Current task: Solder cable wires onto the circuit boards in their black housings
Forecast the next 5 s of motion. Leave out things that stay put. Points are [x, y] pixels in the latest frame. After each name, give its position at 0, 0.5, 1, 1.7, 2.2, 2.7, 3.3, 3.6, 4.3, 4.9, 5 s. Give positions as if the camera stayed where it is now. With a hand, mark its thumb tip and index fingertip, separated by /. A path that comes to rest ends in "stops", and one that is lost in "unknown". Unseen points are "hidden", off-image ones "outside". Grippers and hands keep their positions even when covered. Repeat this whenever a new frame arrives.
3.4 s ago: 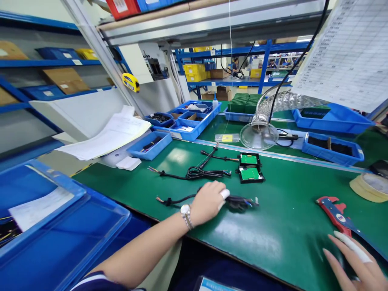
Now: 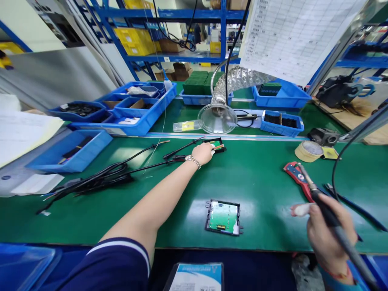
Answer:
short black cable with colored wires: [195, 154] [180, 190] [181, 229] [173, 227] [182, 227] [183, 217] [176, 215] [177, 235] [169, 228] [176, 231] [176, 230]
circuit board in black housing: [223, 217] [235, 218] [258, 206] stops
circuit board in black housing: [215, 146] [205, 179] [209, 214] [213, 222] [214, 223] [214, 223] [214, 220] [215, 211] [218, 220] [214, 226] [214, 226]
soldering iron: [329, 217] [257, 209] [282, 209] [241, 218] [242, 212] [243, 210] [238, 228] [236, 217] stops
left hand: [215, 152]/[215, 151] [202, 189]/[204, 188] [209, 234]/[216, 221] [201, 218]/[207, 212] [213, 227]/[217, 212] [203, 211]/[210, 205] [194, 207]/[198, 204] [198, 225]/[204, 224] [194, 219]/[204, 210] [204, 222]/[210, 213] [203, 223]/[209, 214]
right hand: [306, 207]/[314, 198] [250, 212]/[249, 192] [268, 201]/[266, 193] [228, 231]/[228, 214] [224, 210]/[228, 201] [224, 210]/[228, 200] [229, 236]/[225, 221] [219, 226]/[224, 202] [229, 238]/[223, 215] [217, 222]/[219, 214] [217, 220]/[220, 212]

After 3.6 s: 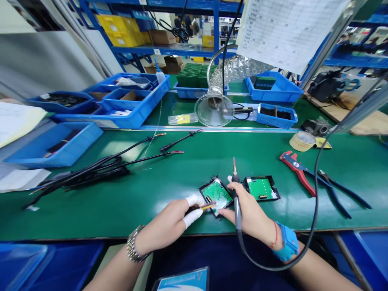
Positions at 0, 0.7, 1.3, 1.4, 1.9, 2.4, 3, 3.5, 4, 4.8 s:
short black cable with colored wires: [182, 214] [177, 209] [186, 211] [186, 210] [185, 207] [187, 205] stops
circuit board in black housing: [216, 196] [219, 205] [217, 208] stops
soldering iron: [237, 200] [235, 202] [236, 201] [236, 200] [240, 196] [244, 194] stops
left hand: [201, 209]/[207, 208] [197, 204]/[205, 195] [206, 206]/[212, 198] [205, 207]/[211, 199] [205, 200]/[212, 200] [207, 201]/[214, 194] [209, 200]/[213, 193] [208, 199]/[211, 194] [208, 199]/[210, 195] [207, 201]/[213, 195]
right hand: [221, 210]/[225, 187] [231, 221]/[225, 199] [220, 204]/[221, 196] [220, 203]/[222, 195] [221, 197]/[226, 187] [223, 195]/[230, 185] stops

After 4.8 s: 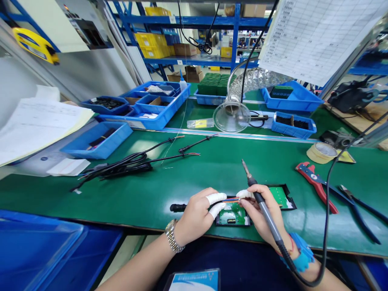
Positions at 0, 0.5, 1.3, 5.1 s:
short black cable with colored wires: [205, 204] [207, 206] [207, 206] [199, 193]
soldering iron: [262, 204] [262, 201] [263, 199] [377, 222]
left hand: [223, 204]/[229, 199] [226, 199]/[232, 200] [229, 202]/[231, 199] [203, 193]/[202, 174]
right hand: [242, 201]/[247, 192] [241, 200]/[248, 189] [241, 196]/[250, 186] [348, 200]/[349, 190]

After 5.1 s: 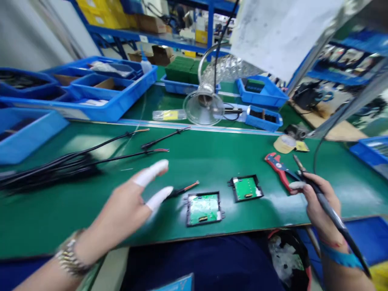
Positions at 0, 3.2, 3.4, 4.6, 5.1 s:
green and white notebook: hidden outside [212, 131] [195, 138] [192, 139]
left hand: [169, 193]/[168, 172] [37, 61]/[40, 35] [201, 177]/[212, 162] [160, 124]/[169, 127] [147, 118]/[168, 120]
right hand: [303, 183]/[304, 174] [251, 137]/[225, 146] [224, 130]/[215, 127] [220, 139]/[218, 135] [215, 143]/[216, 136]

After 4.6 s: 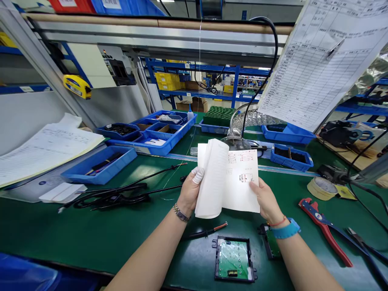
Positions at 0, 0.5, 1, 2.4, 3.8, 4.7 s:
green and white notebook: [227, 179] [225, 181] [226, 180] [221, 201] [221, 177] [216, 186]
left hand: [204, 169]/[208, 170] [197, 165]/[208, 164] [206, 173]/[201, 159] [231, 189]/[226, 197] [200, 171]/[203, 167] [189, 178]/[191, 167]
right hand: [249, 181]/[246, 177] [245, 186]/[245, 177] [251, 180]/[248, 174] [233, 198]/[223, 190] [256, 177]/[244, 180] [244, 192]/[246, 180]

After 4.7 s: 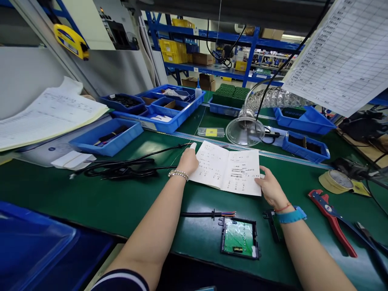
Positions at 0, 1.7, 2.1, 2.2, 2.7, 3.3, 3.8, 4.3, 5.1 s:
short black cable with colored wires: [203, 214] [198, 216] [201, 219] [203, 221] [212, 228] [225, 229] [224, 228] [222, 228] [213, 221]
soldering iron: hidden hidden [377, 216] [362, 250] [270, 237] [278, 235] [277, 235] [273, 235] outside
left hand: [198, 158]/[199, 147] [218, 207]/[221, 201] [222, 215]/[225, 208] [225, 219]/[229, 211] [232, 232]/[239, 224] [243, 230]/[249, 228] [246, 228]/[247, 227] [245, 223]/[245, 222] [238, 223]/[237, 223]

